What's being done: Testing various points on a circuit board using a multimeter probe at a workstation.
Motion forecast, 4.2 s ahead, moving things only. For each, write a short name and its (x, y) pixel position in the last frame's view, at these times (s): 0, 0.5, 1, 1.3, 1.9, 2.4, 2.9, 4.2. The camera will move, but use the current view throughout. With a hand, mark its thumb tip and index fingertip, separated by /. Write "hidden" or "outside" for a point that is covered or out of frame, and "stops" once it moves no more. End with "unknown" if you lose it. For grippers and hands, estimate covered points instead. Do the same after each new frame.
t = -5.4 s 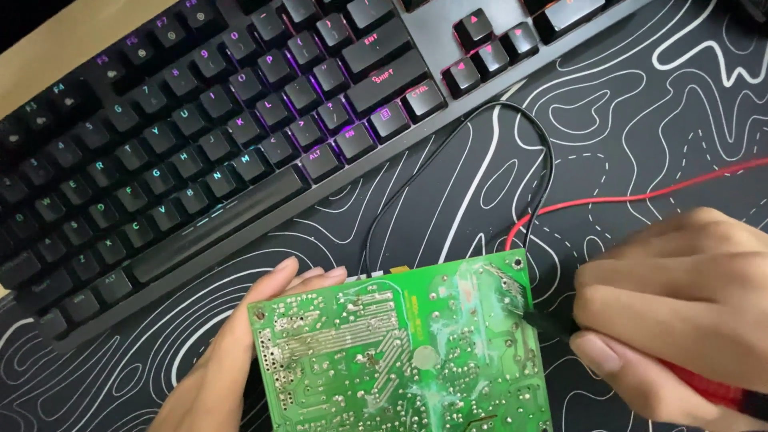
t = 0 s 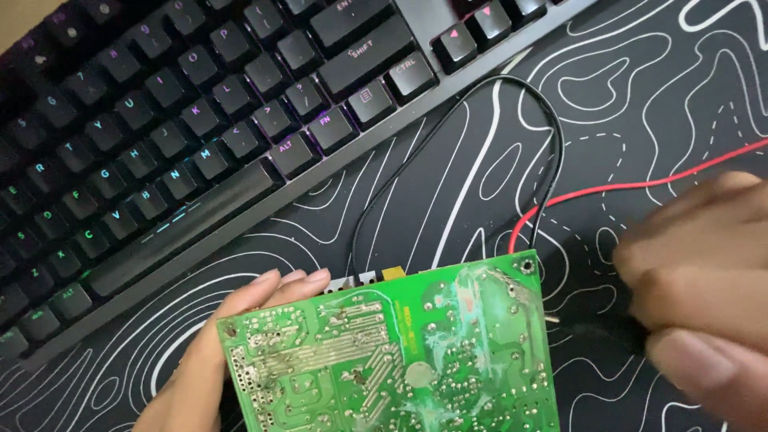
green circuit board: (394, 354) (389, 353) (388, 353) (396, 333) (400, 319) (399, 329) (401, 329) (400, 335)
red multimeter probe: hidden hidden hidden (656, 348) (657, 341) (664, 340) (662, 334) (682, 350)
left hand: (265, 314)/(297, 280) (268, 428)/(277, 277) (284, 428)/(279, 271) (319, 402)/(285, 252) (327, 376)/(294, 247) (336, 404)/(291, 249) (321, 386)/(294, 249) (333, 407)/(294, 251)

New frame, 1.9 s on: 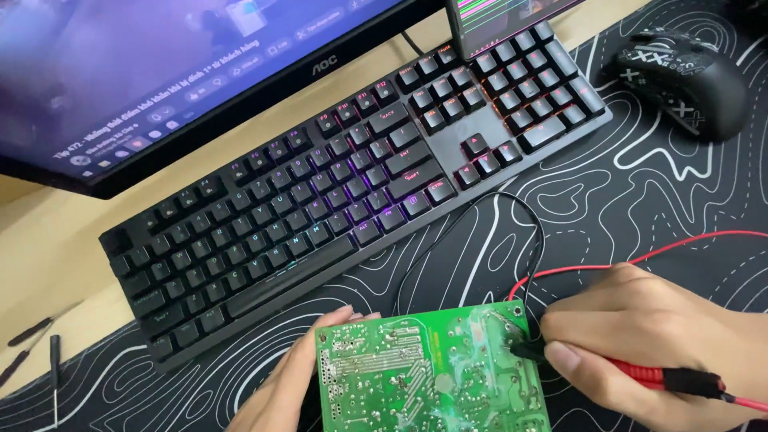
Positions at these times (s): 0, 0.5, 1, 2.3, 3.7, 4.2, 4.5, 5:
green circuit board: (431, 373) (431, 376) (433, 375) (432, 380) hidden (431, 410) (427, 406) (427, 401)
red multimeter probe: (620, 368) (625, 368) (624, 364) (634, 371) (628, 355) (626, 354) stops
left hand: (369, 414)/(346, 307) (379, 431)/(347, 305) (369, 411)/(350, 305) (377, 431)/(350, 307) unknown
right hand: (557, 352)/(609, 367) (563, 352)/(613, 370) (561, 345)/(612, 367) (572, 350)/(622, 369) (566, 337)/(611, 363) (567, 336)/(618, 359) (566, 332)/(614, 356) (566, 327)/(612, 356)

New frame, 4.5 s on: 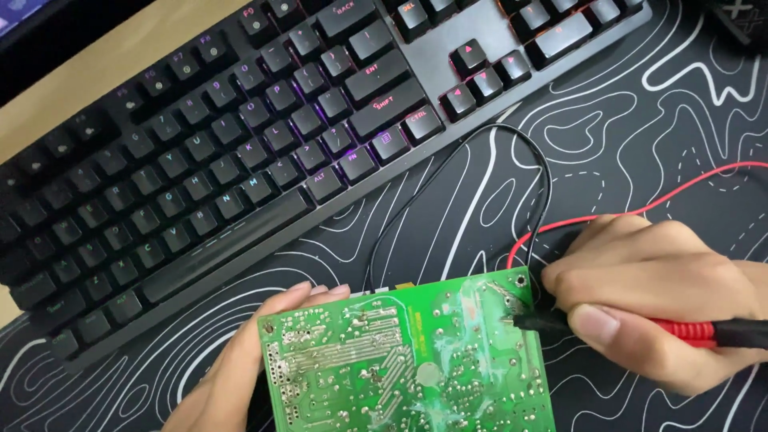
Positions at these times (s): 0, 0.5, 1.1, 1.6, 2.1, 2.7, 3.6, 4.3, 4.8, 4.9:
green circuit board: (407, 362) (407, 365) (406, 367) (407, 367) (408, 367) (407, 368) (401, 380) (403, 367) (398, 381) (398, 377)
red multimeter probe: (660, 328) (656, 326) (655, 336) (657, 319) (655, 323) (652, 325) (652, 317) (646, 319) (644, 308) (647, 324)
left hand: (305, 313)/(334, 287) (284, 323)/(327, 301) outside/(301, 310) outside/(303, 309) outside/(304, 308) outside/(303, 312) (283, 330)/(332, 322) outside/(296, 315) (293, 347)/(334, 327) (286, 360)/(325, 324)
right hand: (584, 309)/(637, 332) (583, 303)/(633, 331) (581, 317)/(641, 337) (581, 304)/(636, 333) (577, 306)/(642, 332) (575, 308)/(638, 335) (574, 304)/(636, 332) (568, 301)/(630, 330) stops

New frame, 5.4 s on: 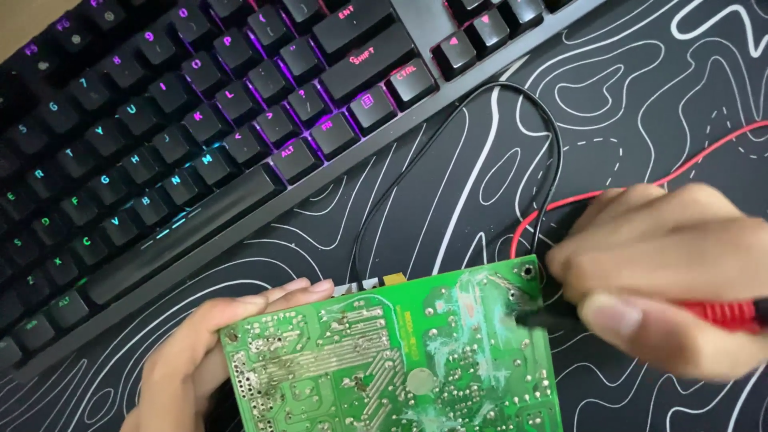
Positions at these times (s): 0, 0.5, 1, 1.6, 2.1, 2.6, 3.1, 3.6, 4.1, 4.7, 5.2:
left hand: (277, 325)/(323, 306) (270, 328)/(320, 307) (263, 346)/(306, 304) outside/(274, 306) (265, 365)/(318, 310) (250, 394)/(299, 312) (256, 347)/(322, 315) (237, 422)/(290, 309) (263, 323)/(321, 312) outside/(270, 309) outside/(268, 310)
right hand: (589, 295)/(659, 322) (582, 288)/(658, 318) (579, 294)/(652, 323) (584, 296)/(652, 324) (586, 302)/(653, 325) (589, 311)/(662, 326) (589, 316)/(660, 331) (585, 311)/(655, 333) (591, 314)/(650, 332) (591, 318)/(654, 338) (588, 321)/(643, 342)

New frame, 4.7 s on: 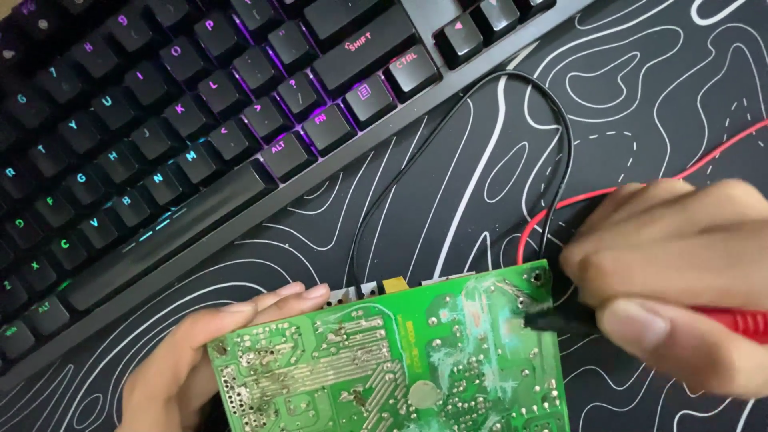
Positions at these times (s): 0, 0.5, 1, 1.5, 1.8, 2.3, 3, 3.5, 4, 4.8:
green circuit board: (391, 366) (390, 366) (390, 365) (391, 365) (390, 366) (400, 361) (408, 360) (408, 355) (404, 355) (416, 353)
red multimeter probe: (703, 317) (697, 322) (694, 329) (692, 319) (695, 317) (693, 334) (708, 317) (706, 350) (695, 354) (698, 355)
left hand: outside/(261, 307) outside/(259, 308) outside/(256, 311) (236, 390)/(286, 307) (251, 304)/(318, 300) (242, 320)/(306, 295) (229, 372)/(305, 283) (251, 332)/(311, 281) (269, 305)/(319, 281) (261, 310)/(315, 272)
right hand: (603, 321)/(667, 340) (599, 324)/(654, 344) (601, 325)/(648, 349) (598, 313)/(658, 330) (596, 323)/(647, 343) (596, 314)/(655, 332) (611, 311)/(683, 337) (614, 331)/(663, 350) (600, 326)/(651, 343) (599, 336)/(666, 345)

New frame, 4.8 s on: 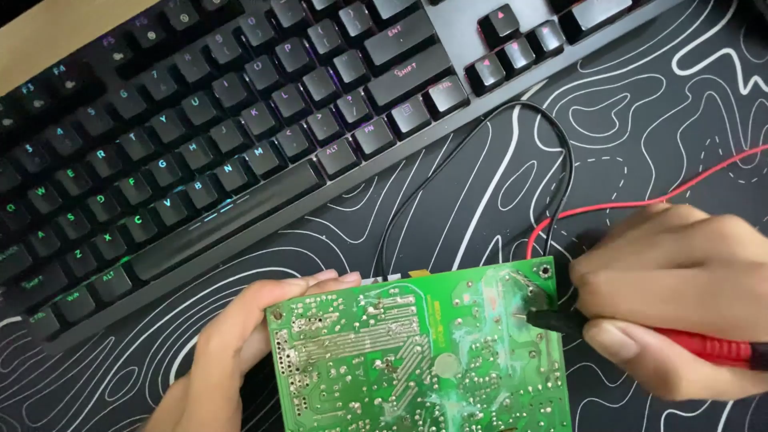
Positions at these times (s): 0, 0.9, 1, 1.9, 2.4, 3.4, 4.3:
green circuit board: (420, 356) (421, 354) (422, 351) (418, 361) (404, 364) stops
red multimeter probe: (672, 338) (694, 336) (682, 343) (683, 318) (668, 304) (675, 311) (674, 297)
left hand: (281, 304)/(327, 276) (299, 308)/(338, 283) (306, 295)/(347, 284) (281, 322)/(330, 295) (299, 325)/(337, 307) (280, 304)/(333, 302) (281, 313)/(326, 303)
right hand: (593, 320)/(647, 335) (605, 318)/(672, 333) (604, 320)/(659, 337) (599, 310)/(661, 324) (590, 306)/(657, 319) (594, 289)/(649, 318) (591, 280)/(646, 313)

